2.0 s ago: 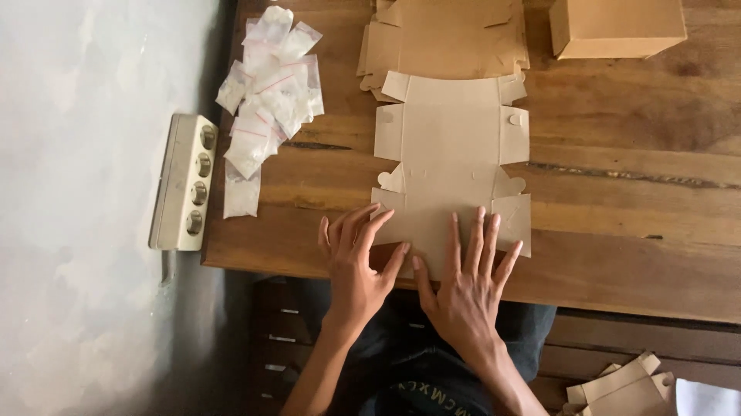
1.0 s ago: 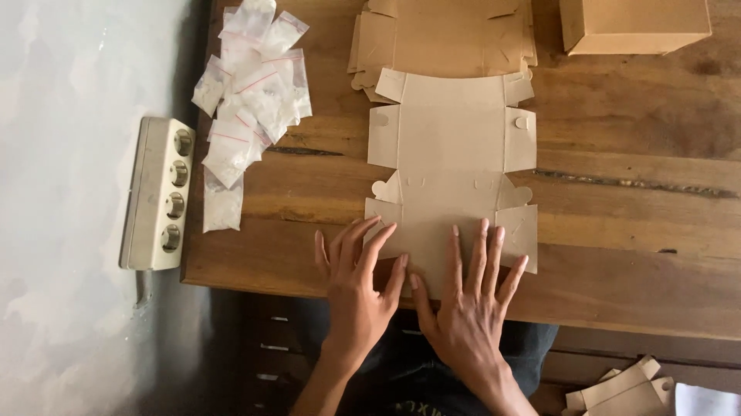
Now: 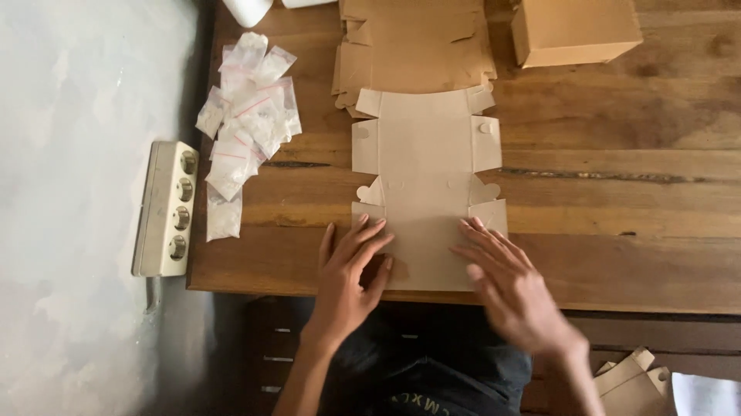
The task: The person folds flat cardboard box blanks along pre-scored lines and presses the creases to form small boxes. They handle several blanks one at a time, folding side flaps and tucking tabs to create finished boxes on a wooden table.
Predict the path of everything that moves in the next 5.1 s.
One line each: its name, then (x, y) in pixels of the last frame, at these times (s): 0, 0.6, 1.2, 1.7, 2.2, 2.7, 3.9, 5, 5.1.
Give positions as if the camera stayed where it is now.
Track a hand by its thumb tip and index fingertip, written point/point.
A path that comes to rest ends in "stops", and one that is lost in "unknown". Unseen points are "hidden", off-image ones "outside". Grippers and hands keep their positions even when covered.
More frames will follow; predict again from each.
flat die-cut cardboard box blank: (427, 188) (428, 186) (415, 175) (417, 174) (416, 174) (416, 172) (417, 175) (419, 179) (421, 180)
left hand: (390, 260)/(393, 238) (384, 260)/(378, 261) (389, 238)/(377, 226) (419, 268)/(430, 221) (451, 262)/(449, 221) (475, 272)/(448, 218) (492, 293)/(450, 219) (489, 301)/(450, 222) (490, 304)/(452, 222)
right hand: (471, 270)/(449, 245) (484, 258)/(494, 253) (465, 238)/(476, 231) (467, 232)/(465, 228) (464, 229)/(513, 185) (462, 201)/(513, 155) (469, 225)/(519, 175) (466, 235)/(520, 190) (466, 234)/(520, 189)

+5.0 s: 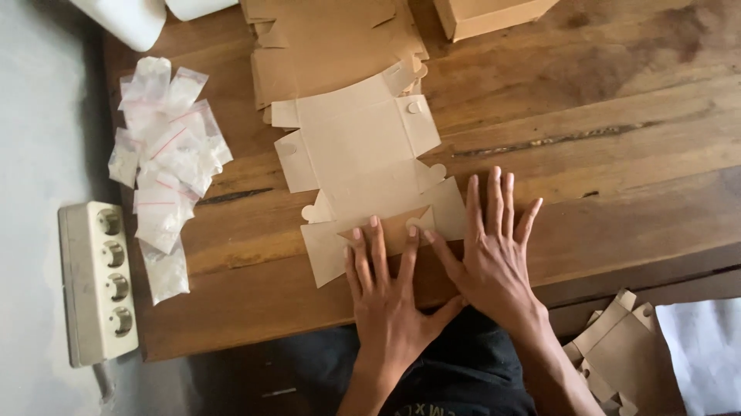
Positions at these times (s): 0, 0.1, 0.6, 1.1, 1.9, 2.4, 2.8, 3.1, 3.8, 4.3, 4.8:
left hand: (469, 297)/(410, 226) (470, 300)/(413, 225) (416, 290)/(379, 234) (343, 264)/(332, 228) (339, 249)/(299, 219) (333, 238)/(292, 208) (343, 246)/(300, 215) (344, 258)/(300, 229) (342, 244)/(301, 215) (342, 255)/(295, 225) (349, 248)/(325, 238)
right hand: (430, 234)/(475, 175) (430, 234)/(475, 174) (415, 221)/(416, 162) (357, 244)/(393, 174) (354, 246)/(390, 174) (355, 247)/(391, 176) (357, 246)/(392, 175) (357, 248)/(392, 176) (357, 247)/(392, 176) (356, 248)/(391, 176) (374, 246)/(397, 185)

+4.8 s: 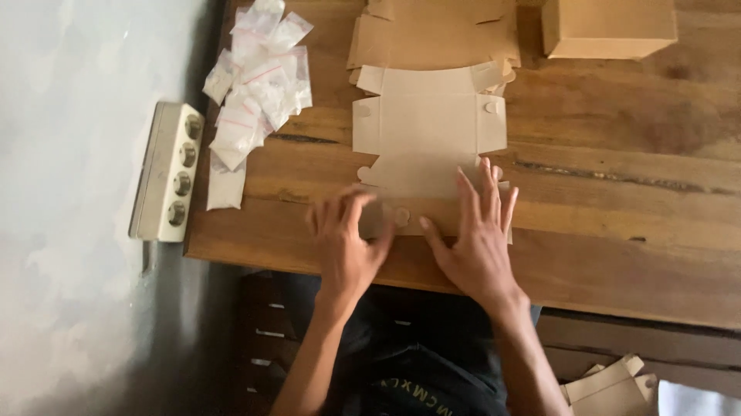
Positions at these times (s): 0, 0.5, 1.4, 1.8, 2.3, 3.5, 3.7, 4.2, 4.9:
flat die-cut cardboard box blank: (428, 165) (436, 169) (438, 170) (441, 169) (442, 170) (492, 202) (481, 200) (463, 203) (448, 200)
left hand: (395, 214)/(377, 198) (378, 241)/(391, 236) (399, 260)/(423, 234) (410, 267)/(420, 250) (411, 268)/(410, 269) (483, 254)/(485, 190) (478, 255)/(484, 190) (444, 241)/(460, 173) (437, 278)/(465, 135)
right hand: (419, 219)/(458, 171) (513, 234)/(514, 229) (491, 260)/(493, 247) (504, 264)/(506, 243) (488, 335)/(477, 323) (569, 221)/(558, 195) (521, 217)/(509, 185) (483, 204)/(459, 195) (436, 241)/(452, 200)

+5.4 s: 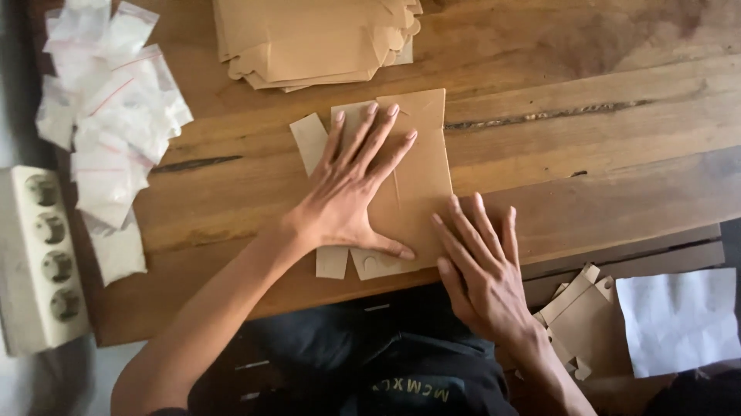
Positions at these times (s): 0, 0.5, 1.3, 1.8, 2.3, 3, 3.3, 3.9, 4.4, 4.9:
flat die-cut cardboard box blank: (391, 185) (384, 183) (389, 183) (383, 183) (384, 184) (379, 183) (378, 185) (379, 195) (375, 198) (376, 171)
left hand: (411, 265)/(413, 132) (414, 239)/(403, 132) (413, 232)/(407, 133) (413, 233)/(404, 132) (413, 232)/(405, 133) (411, 232)/(403, 133) (399, 189)/(389, 158) (375, 173)/(372, 166) (382, 166)/(386, 157) (410, 205)/(395, 129)
right hand: (441, 259)/(436, 217) (431, 212)/(450, 154) (424, 140)/(473, 86) (435, 191)/(479, 138) (438, 116)/(471, 66) (428, 214)/(464, 161) (420, 178)/(459, 119) (417, 124)/(453, 70) (419, 227)/(450, 173) (420, 141)/(443, 84)

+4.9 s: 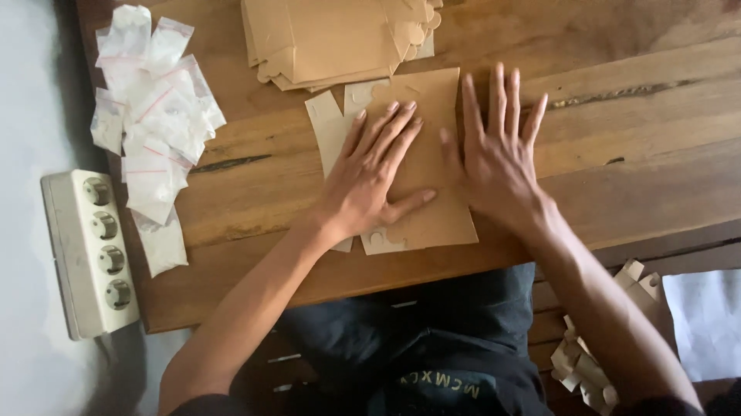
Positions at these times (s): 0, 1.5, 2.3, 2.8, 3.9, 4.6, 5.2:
flat die-cut cardboard box blank: (401, 162) (400, 163) (447, 157) (459, 158) (430, 157) (426, 166) (419, 173)
left hand: (436, 194)/(419, 119) (389, 140)/(360, 118) (455, 204)/(459, 143) (470, 215)/(467, 153) (311, 135)/(290, 115) (310, 136)/(288, 111) (281, 81)/(285, 71)
right hand: (444, 130)/(467, 71) (450, 97)/(479, 46) (557, 46)/(512, 58) (590, 49)/(560, 36) (407, 162)/(402, 102) (404, 178)/(399, 116) (404, 175)/(390, 137)

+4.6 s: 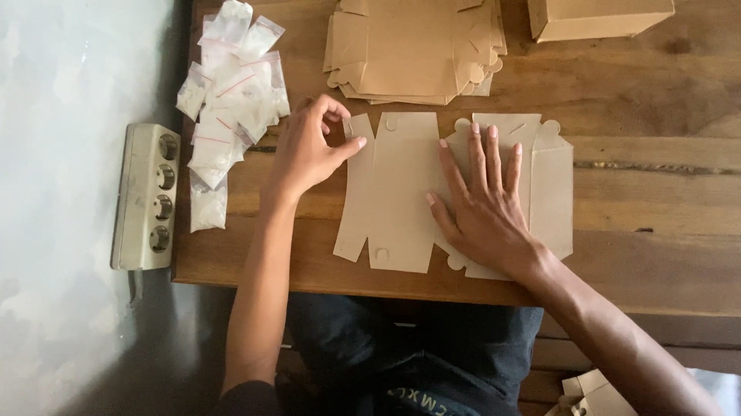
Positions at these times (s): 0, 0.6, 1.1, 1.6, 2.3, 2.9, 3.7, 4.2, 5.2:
flat die-cut cardboard box blank: (455, 194) (448, 198) (485, 200) (488, 197) (472, 188) (480, 197) stops
left hand: (357, 144)/(344, 118) (349, 91)/(352, 83) (442, 174)/(435, 113) (455, 213)/(447, 121) (432, 201)/(415, 129) (422, 230)/(397, 177) (421, 161)/(395, 110) (417, 231)/(388, 181) (413, 189)/(387, 135)
right hand: (432, 201)/(441, 144) (433, 197)/(428, 161) (571, 127)/(562, 106) (544, 145)/(530, 127) (452, 163)/(439, 134) (438, 182)/(432, 140) (447, 179)/(433, 139) (446, 178)/(431, 139) (445, 177)/(436, 135)

